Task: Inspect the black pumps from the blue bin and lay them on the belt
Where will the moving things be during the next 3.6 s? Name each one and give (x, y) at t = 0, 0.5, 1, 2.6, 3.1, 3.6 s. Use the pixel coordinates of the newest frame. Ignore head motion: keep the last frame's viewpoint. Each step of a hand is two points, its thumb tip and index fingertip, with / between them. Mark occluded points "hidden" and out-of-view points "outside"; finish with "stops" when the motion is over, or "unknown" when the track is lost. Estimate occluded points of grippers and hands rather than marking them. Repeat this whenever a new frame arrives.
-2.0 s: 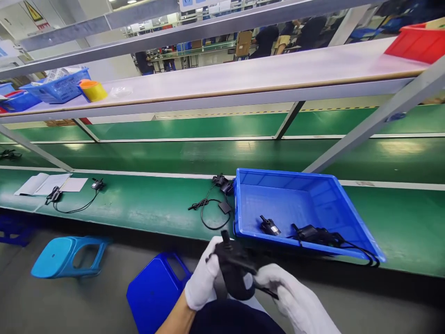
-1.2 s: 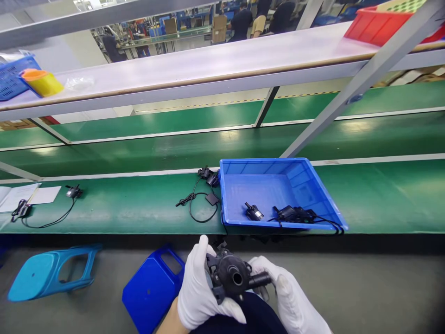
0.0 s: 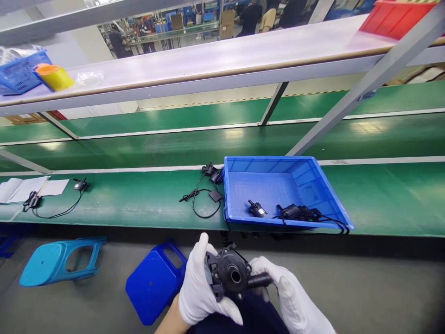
black pump with cable and adapter: (231, 273) (229, 272) (225, 269) (208, 124) (186, 132) (188, 141)
left hand: outside/(197, 236) outside/(196, 236) (242, 325)/(194, 234) (151, 222)/(159, 240) (150, 133)/(152, 138) (174, 144)/(171, 143)

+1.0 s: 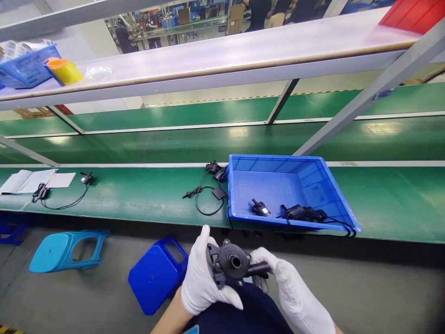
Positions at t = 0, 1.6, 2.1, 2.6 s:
black pump with cable and adapter: (231, 263) (216, 120) (192, 129) (193, 137)
left hand: (246, 317)/(200, 228) (155, 216)/(164, 233) (156, 129)/(158, 133) (180, 140)/(176, 139)

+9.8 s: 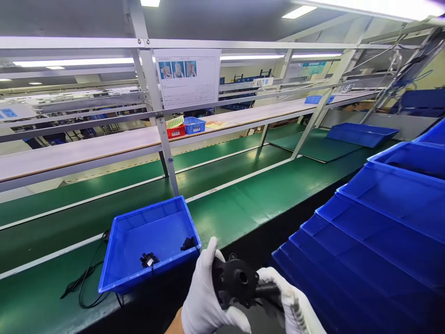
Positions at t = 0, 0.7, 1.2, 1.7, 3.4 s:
black pump with cable and adapter: (236, 281) (209, 272) (209, 267) (207, 264) (60, 206)
left hand: outside/(209, 238) (220, 325)/(189, 236) (216, 320)/(190, 233) (224, 318)/(185, 236) (73, 259)/(79, 248)
right hand: (286, 294)/(250, 291) (257, 276)/(226, 282) (254, 272)/(228, 281) (232, 260)/(230, 275) unknown

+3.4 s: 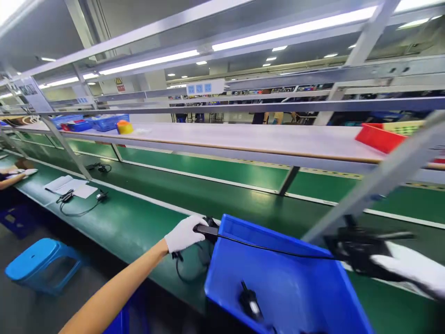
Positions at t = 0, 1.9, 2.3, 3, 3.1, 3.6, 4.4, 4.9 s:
black pump with cable and adapter: (362, 250) (318, 257) stops
left hand: (201, 238)/(206, 229) outside outside unknown

